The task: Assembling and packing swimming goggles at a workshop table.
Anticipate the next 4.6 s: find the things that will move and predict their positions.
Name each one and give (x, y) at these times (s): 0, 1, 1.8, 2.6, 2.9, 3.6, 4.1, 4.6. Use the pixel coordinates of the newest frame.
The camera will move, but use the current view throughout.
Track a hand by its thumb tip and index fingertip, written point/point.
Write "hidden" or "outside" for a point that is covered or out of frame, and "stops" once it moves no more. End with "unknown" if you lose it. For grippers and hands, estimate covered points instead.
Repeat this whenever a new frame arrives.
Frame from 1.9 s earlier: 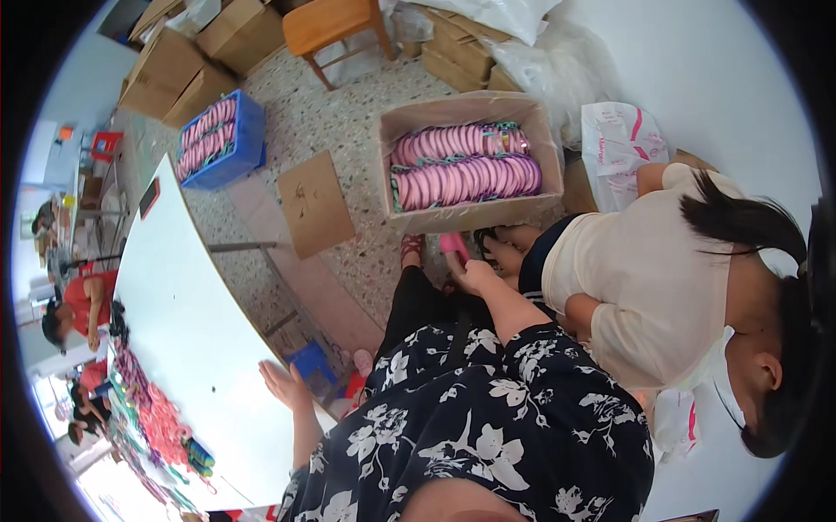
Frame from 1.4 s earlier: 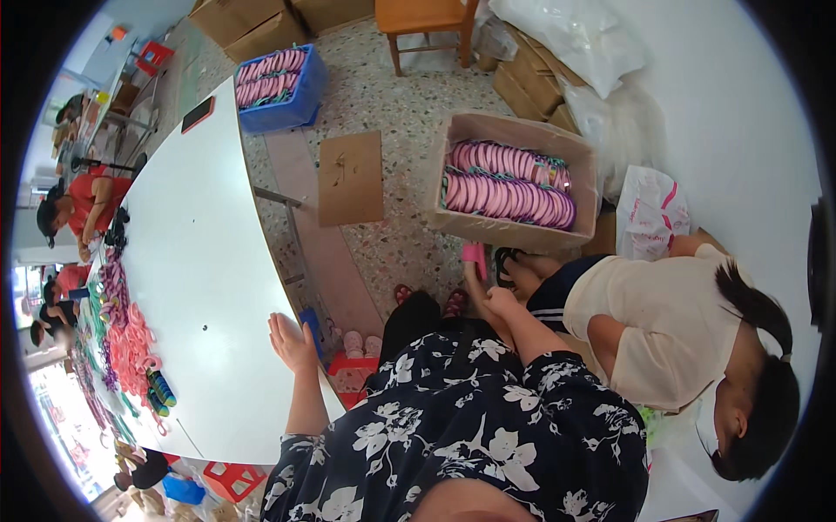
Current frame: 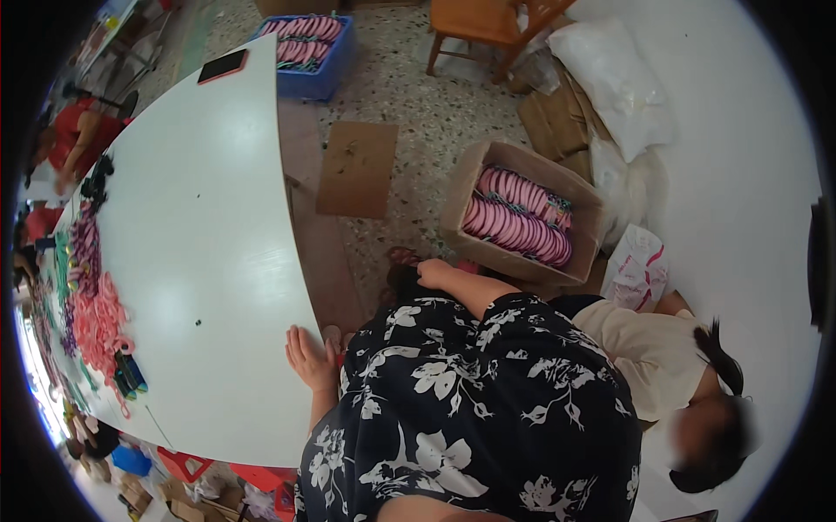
left hand: (325, 341)/(299, 328) (330, 341)/(304, 327) (362, 349)/(326, 348) (466, 368)/(474, 365) (472, 357)/(476, 354) (483, 366)/(487, 362) (468, 393)/(471, 389) (427, 462)/(429, 459)
right hand: (419, 285)/(422, 277) (420, 239)/(421, 231) (316, 346)/(318, 336) (297, 349)/(300, 340) (345, 459)/(339, 459) (344, 458)/(336, 451) (348, 455)/(340, 449) (356, 454)/(351, 449)

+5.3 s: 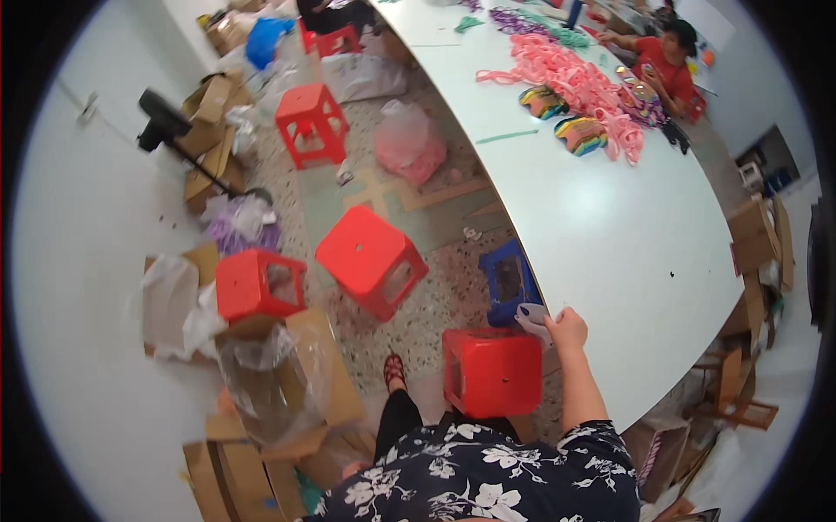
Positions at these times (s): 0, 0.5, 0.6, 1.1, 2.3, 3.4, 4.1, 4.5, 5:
left hand: (371, 468)/(368, 468) (343, 440)/(341, 442) unknown
right hand: (547, 320)/(562, 324) (553, 328)/(569, 331) (551, 327)/(567, 329) (548, 332)/(565, 334) (545, 326)/(551, 331) (405, 109)/(409, 111) (407, 93)/(411, 96) (409, 105)/(414, 109) (401, 108)/(412, 98)

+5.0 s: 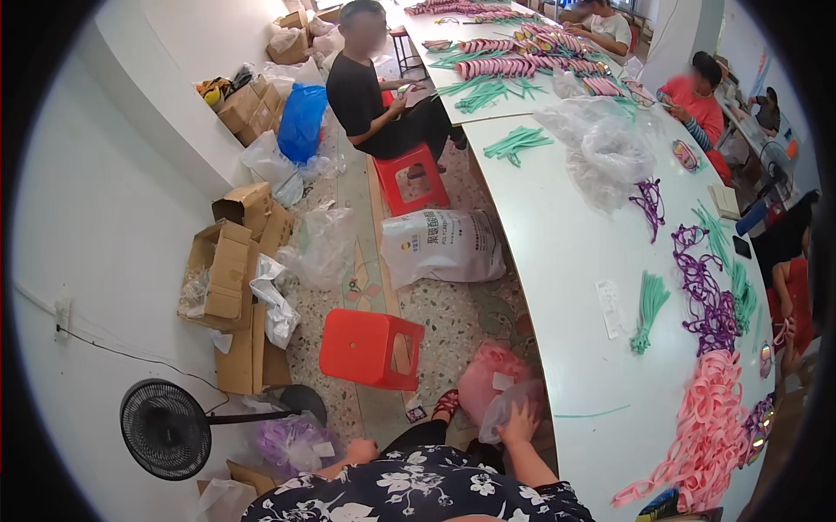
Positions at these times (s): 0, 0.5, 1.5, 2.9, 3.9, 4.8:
translucent plastic bag of pink goggle seals: (499, 389) (498, 392) (497, 392) (479, 396) (379, 305) (573, 272)
left hand: (377, 453)/(373, 450) (364, 448)/(358, 445) (364, 458)/(358, 455) (381, 444)/(374, 435) (399, 330)/(383, 270) (708, 283)/(696, 238)
right hand: (497, 428)/(514, 405) (494, 426)/(512, 415) (494, 436)/(510, 433) (460, 411)/(463, 409) (439, 439)/(431, 390) (556, 482)/(558, 479)

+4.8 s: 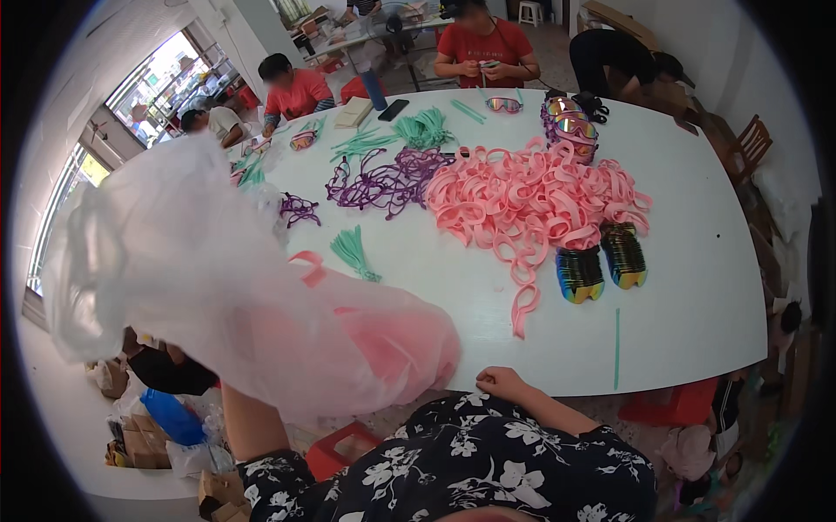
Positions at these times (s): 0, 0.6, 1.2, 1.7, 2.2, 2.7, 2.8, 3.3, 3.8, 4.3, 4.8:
translucent plastic bag of pink goggle seals: (294, 313) (392, 300) (375, 304) (366, 338) (357, 344) (352, 354) (361, 353) (360, 355) (335, 355) (356, 337) (373, 333)
small bunch of pink goggle seals: hidden hidden hidden hidden hidden (399, 301) (399, 301) (403, 291) (450, 235) hidden hidden
left hand: (259, 253)/(252, 237) (346, 285)/(321, 270) (412, 358)/(401, 343) (334, 405)/(340, 386) (371, 422)/(368, 401) (282, 384)/(296, 369) (280, 379)/(294, 362) (278, 371)/(295, 352) (236, 371)/(256, 341) (234, 344)/(260, 315) (245, 351)/(252, 318)
right hand: (478, 385)/(480, 380) (491, 372)/(493, 367) (448, 272)/(458, 241) (389, 392)/(384, 383) (376, 404)/(376, 379) (472, 345)/(464, 337) (474, 373)/(484, 363) (415, 305)/(402, 290) (436, 233)/(422, 225) (396, 290)/(401, 268) (458, 370)/(450, 356)

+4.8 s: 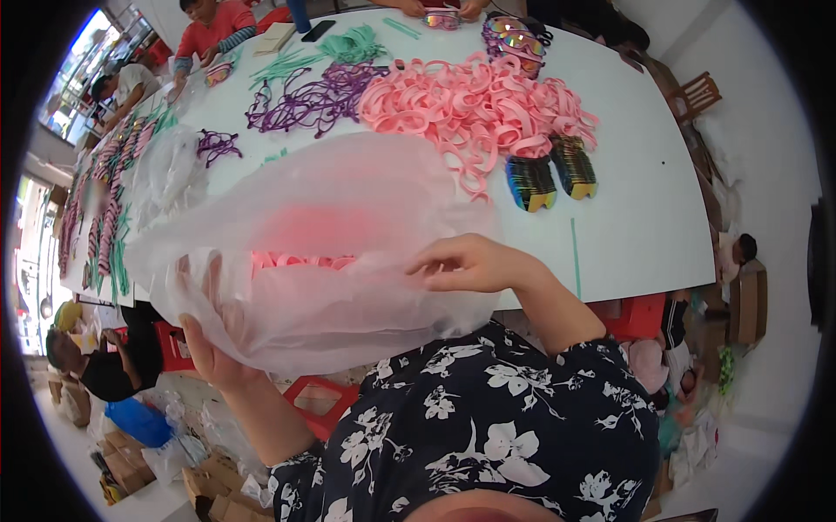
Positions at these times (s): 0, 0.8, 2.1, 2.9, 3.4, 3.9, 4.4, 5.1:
translucent plastic bag of pink goggle seals: (327, 254) (325, 218) (334, 167) (296, 226) (322, 220) (338, 222) (336, 225) (347, 199)
handful of pink goggle seals: hidden (447, 174) (508, 58) (291, 218) hidden hidden hidden hidden
left hand: (179, 311)/(181, 267) (195, 274)/(187, 243) (228, 185)/(208, 163) (178, 247)/(169, 215) (189, 196)/(184, 184) (226, 202)/(231, 186) (257, 216)/(253, 205) (263, 190)/(259, 167)
right hand: (431, 285)/(416, 271) (448, 177)/(448, 167) (527, 47)/(521, 32) (321, 241)/(316, 235) (376, 261)/(329, 228) (594, 119)/(610, 136) (515, 90)/(534, 87) (517, 103)/(530, 86)

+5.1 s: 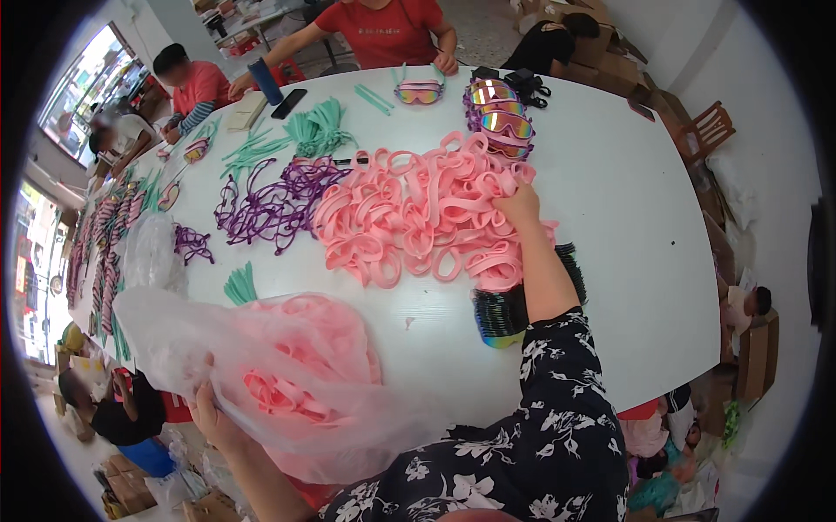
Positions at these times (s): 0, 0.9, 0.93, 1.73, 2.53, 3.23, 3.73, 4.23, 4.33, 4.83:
translucent plastic bag of pink goggle seals: (281, 381) (271, 405) (271, 401) (163, 430) (217, 432) (267, 399) (270, 385) (251, 393) (245, 400) (204, 430)
large bunch of pink goggle seals: (494, 196) (268, 287) (263, 298) (211, 461) (266, 405) hidden hidden hidden hidden hidden
handful of pink goggle seals: hidden hidden hidden hidden (343, 436) (413, 321) (480, 251) (469, 248) (476, 242) (252, 453)
left hand: (205, 385)/(199, 356) (255, 340)/(271, 342) (259, 338)/(271, 335) (164, 445)/(159, 423) (145, 453)/(127, 415) (170, 414)/(147, 388) (177, 396)/(162, 371) (172, 410)/(167, 380) (168, 416)/(162, 387) (150, 430)/(140, 395)
right hand: (495, 203)/(513, 176) (291, 295)/(277, 207) (281, 306)/(270, 229) (237, 489)/(198, 438) (257, 443)/(229, 419) (393, 344)/(397, 318) (478, 265)/(499, 228) (474, 241)/(475, 224) (474, 231)/(477, 211) (267, 424)/(243, 414)

